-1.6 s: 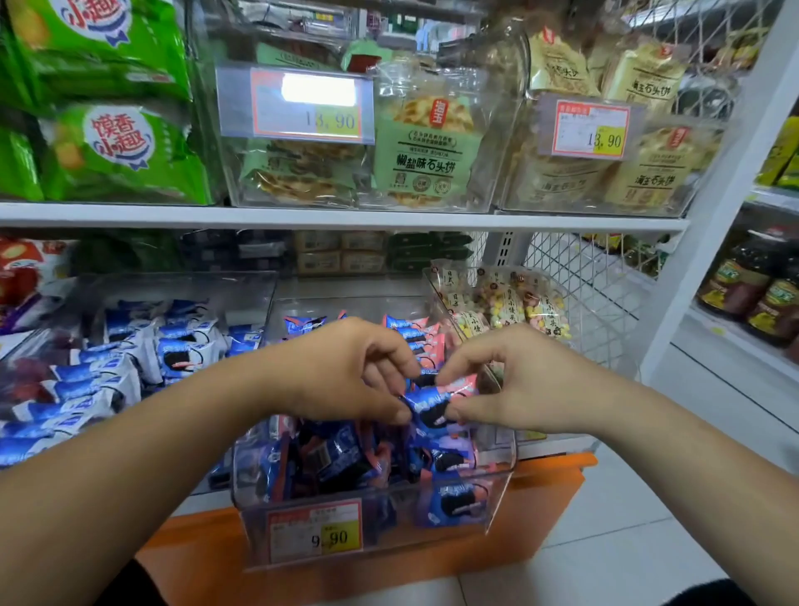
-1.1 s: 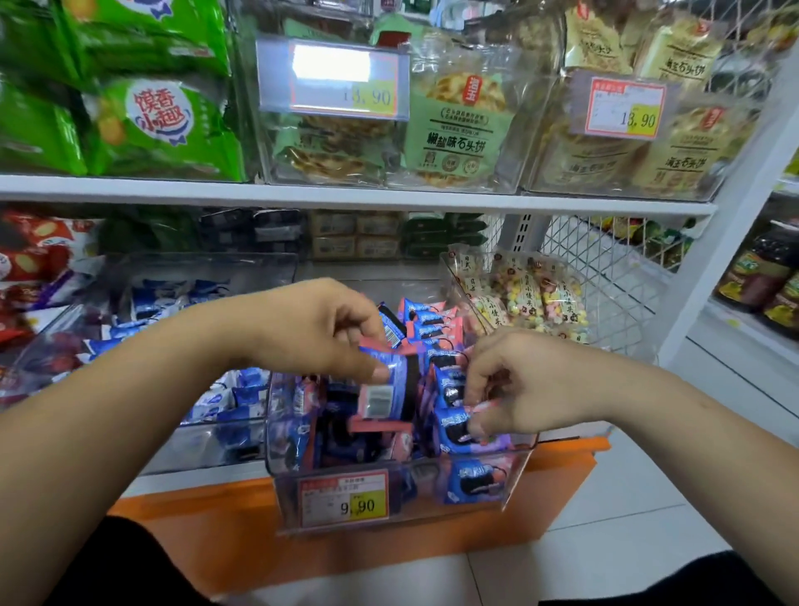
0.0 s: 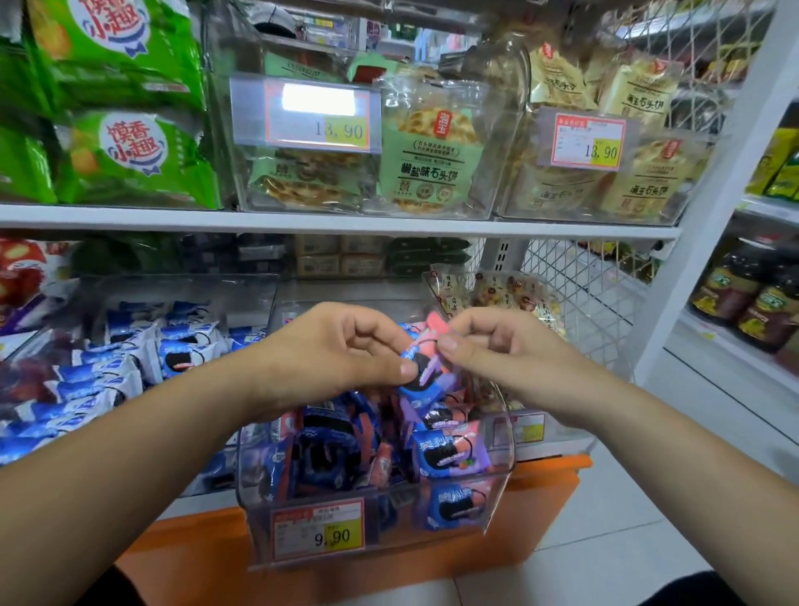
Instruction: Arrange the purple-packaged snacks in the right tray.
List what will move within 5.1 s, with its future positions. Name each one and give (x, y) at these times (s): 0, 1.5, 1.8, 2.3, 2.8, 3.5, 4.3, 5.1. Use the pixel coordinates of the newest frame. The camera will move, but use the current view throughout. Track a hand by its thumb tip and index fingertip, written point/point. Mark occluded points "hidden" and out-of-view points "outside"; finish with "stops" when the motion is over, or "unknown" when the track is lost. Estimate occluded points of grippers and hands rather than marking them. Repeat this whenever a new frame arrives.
blue and purple Oreo packet: (427, 362) (434, 413) stops
blue and purple Oreo packet: hidden hidden (359, 426) (399, 308) (398, 339) hidden hidden hidden
blue and purple Oreo packet: hidden hidden hidden hidden hidden (370, 341) (351, 295) (425, 376)
left hand: (411, 374)/(412, 363) (396, 477)/(378, 461) (367, 401)/(363, 398) (390, 298)/(391, 291) (328, 333)/(333, 326) (378, 358)/(372, 324) (357, 298)/(345, 274) (383, 346)/(391, 336)
right hand: (443, 344)/(440, 358) (404, 373)/(389, 374) (400, 388)/(390, 368) (407, 317)/(398, 293) (408, 330)/(394, 321) (375, 342)/(386, 326) (377, 288)/(373, 279) (411, 354)/(388, 314)

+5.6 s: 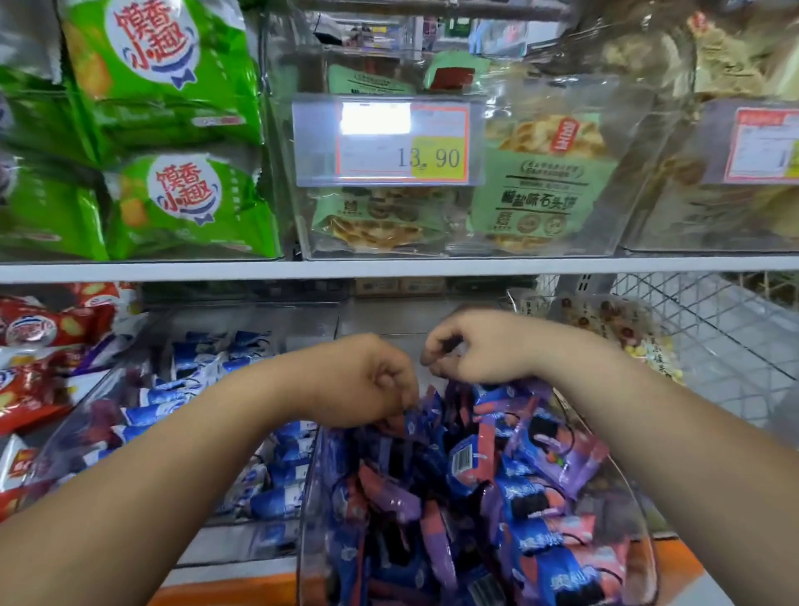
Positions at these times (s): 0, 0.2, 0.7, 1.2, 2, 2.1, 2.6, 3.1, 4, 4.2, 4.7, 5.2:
blue and purple Oreo packet: hidden hidden hidden hidden (422, 383) (425, 384) (427, 338) (452, 345) stops
blue and purple Oreo packet: hidden hidden hidden hidden hidden hidden hidden hidden (407, 381) (414, 377) (428, 386) (426, 408)
left hand: (404, 394)/(416, 409) (412, 356)/(413, 362) (397, 391)/(424, 385) (444, 402)/(414, 410) (394, 384)/(424, 360) (393, 384)/(432, 363) (415, 353)/(436, 319) (437, 373)/(437, 393) (404, 381)/(414, 364) (408, 380)/(418, 359) (423, 392)/(421, 373) (409, 395)/(423, 393)
right hand: (432, 368)/(427, 369) (433, 375)/(430, 366) (443, 385)/(436, 371) (444, 381)/(445, 375) (451, 397)/(418, 340) (458, 394)/(423, 340) (435, 342)/(441, 336) (450, 342)/(451, 331) (454, 333)/(448, 319) (456, 327)/(450, 315) (463, 329)/(459, 318) (462, 332)/(458, 321)

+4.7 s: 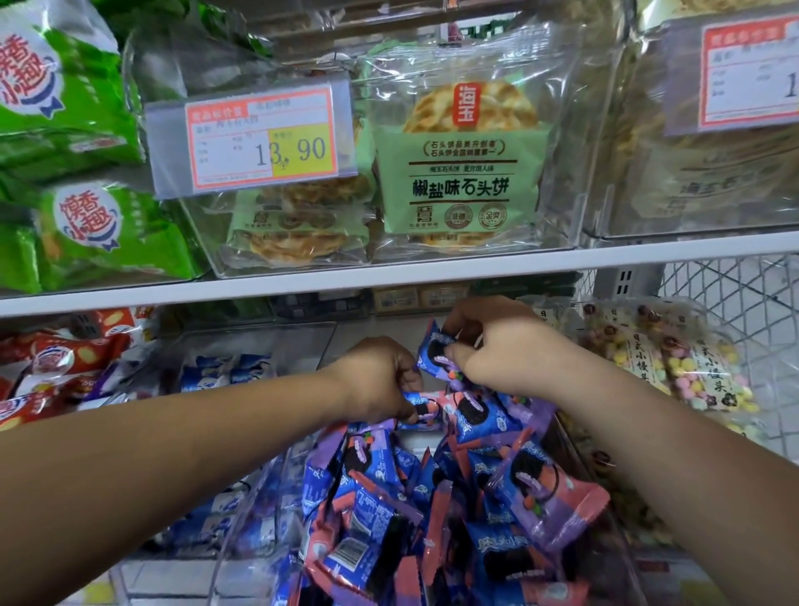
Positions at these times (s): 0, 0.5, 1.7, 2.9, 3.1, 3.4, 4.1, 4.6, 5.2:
blue and purple Oreo packet: (439, 354) (436, 358) (419, 428) hidden hidden hidden hidden hidden hidden
blue and purple Oreo packet: (422, 410) (422, 434) hidden hidden hidden hidden hidden hidden hidden
left hand: (416, 416)/(415, 395) (403, 419)/(419, 418) (398, 422)/(398, 403) outside/(437, 511) (416, 580)/(423, 505) (400, 540)/(407, 487) (376, 511)/(383, 456) (361, 455)/(368, 455) (351, 457)/(383, 454)
right hand: (448, 345)/(445, 333) (447, 348)/(444, 336) (419, 420)/(420, 411) outside/(439, 522) (460, 600)/(443, 508) outside/(430, 526) (414, 561)/(433, 505) (424, 427)/(419, 421) (428, 415)/(402, 392)

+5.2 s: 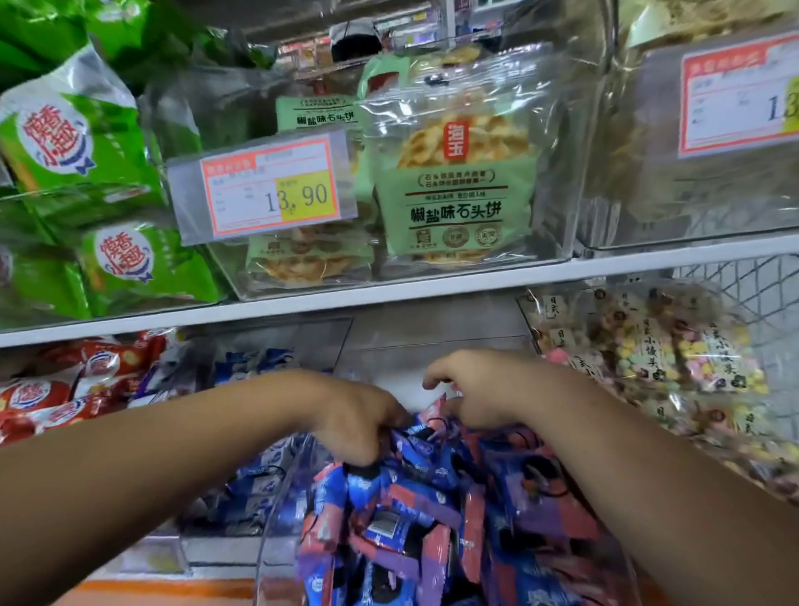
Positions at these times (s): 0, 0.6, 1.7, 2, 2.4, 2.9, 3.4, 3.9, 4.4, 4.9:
blue and pink Oreo packet: hidden hidden (420, 412) (422, 420) (444, 422) (440, 375) (444, 378) (435, 381) (402, 389) (388, 396)
left hand: (372, 445)/(401, 441) (415, 414)/(427, 420) (423, 406)/(424, 407) (432, 424)/(435, 404) (435, 445)/(434, 425) (385, 397)/(405, 400) (382, 416)/(391, 410) (376, 374)/(392, 375) (379, 381)/(390, 373) (376, 389)/(380, 372)
right hand: (441, 406)/(416, 384) (467, 410)/(430, 437) (475, 378)/(465, 377) (462, 373)/(466, 375) (461, 372)/(452, 369) (454, 356)/(441, 338) (448, 366)/(445, 357) (439, 373)/(447, 369) (415, 386)/(412, 366) (398, 408)/(398, 389)

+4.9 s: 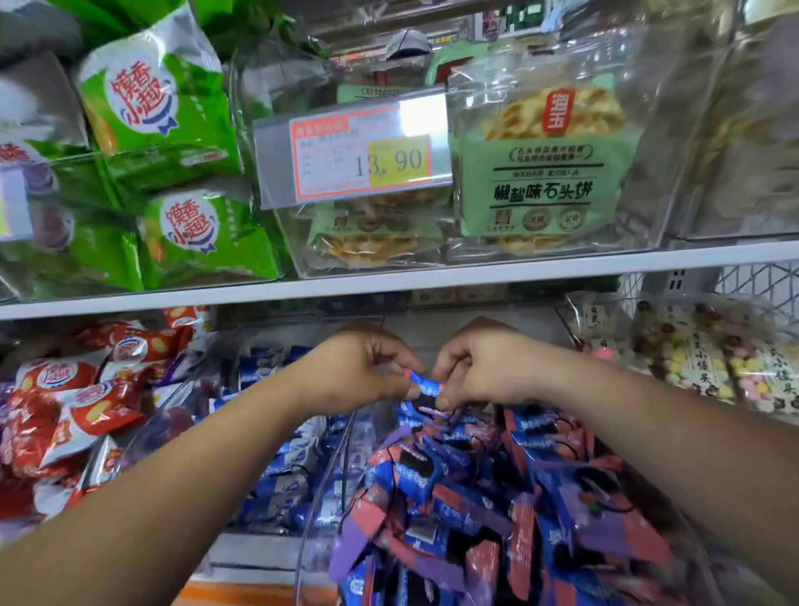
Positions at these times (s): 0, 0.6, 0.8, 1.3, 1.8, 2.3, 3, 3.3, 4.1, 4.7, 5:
blue and pink Oreo packet: (426, 395) (405, 397) (409, 414) (398, 419) hidden hidden hidden hidden hidden hidden hidden
blue and pink Oreo packet: hidden hidden hidden hidden hidden hidden hidden (473, 421) (492, 394) (491, 383) (491, 374)
blue and purple Oreo packet: hidden hidden hidden hidden hidden hidden hidden hidden (459, 446) (458, 415) (445, 414)
left hand: (413, 388)/(417, 371) (374, 369)/(407, 357) (378, 367)/(404, 356) (383, 370)/(405, 358) (429, 427)/(406, 435) (439, 460)/(426, 439) (447, 505)/(430, 493) (429, 441)/(452, 458) (449, 443)/(430, 430) (448, 404)/(457, 409) (444, 402)/(457, 393)
right hand: (437, 408)/(438, 388) (413, 394)/(409, 388) (422, 412)/(424, 402) (409, 423)/(404, 412) (468, 447)/(465, 428) (460, 472)/(439, 427) (517, 450)/(449, 419) (506, 416)/(467, 421) (497, 395)/(521, 395) (491, 384)/(505, 383) (500, 374)/(491, 356)

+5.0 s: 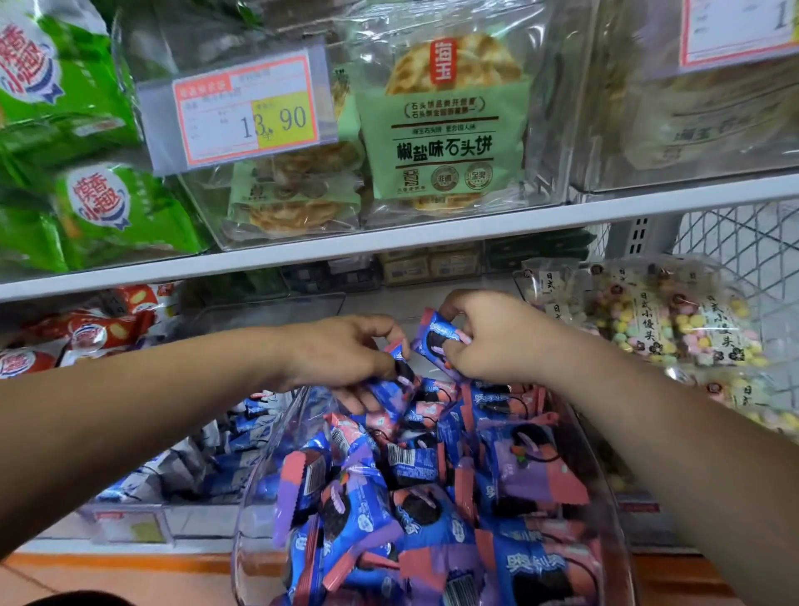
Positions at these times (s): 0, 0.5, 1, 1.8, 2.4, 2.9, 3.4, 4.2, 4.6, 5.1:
blue and pink Oreo packet: (441, 342) (447, 333) (441, 335) (449, 338) (445, 340) (445, 340) (445, 340) (446, 327) (436, 343) (436, 348)
blue and purple Oreo packet: (393, 382) (398, 356) (406, 358) (419, 362) hidden hidden hidden hidden hidden hidden
blue and purple Oreo packet: hidden hidden hidden hidden (423, 436) (429, 438) (425, 434) (429, 391) (415, 393) (404, 384)
left hand: (395, 372)/(409, 363) (373, 357)/(376, 351) (421, 408)/(438, 419) (408, 428)/(428, 435) (402, 439)/(412, 421) (424, 442)/(415, 419) (415, 443)/(414, 423) (401, 400)/(432, 372) (405, 402)/(407, 373) (385, 405)/(401, 376)
right hand: (448, 342)/(442, 325) (456, 334)/(480, 331) (453, 337)/(479, 332) (456, 343)/(462, 329) (456, 342)/(454, 324) (456, 342)/(455, 321) (455, 342)/(455, 321) (450, 329)/(451, 311) (445, 356)/(462, 348) (446, 371)/(433, 335)

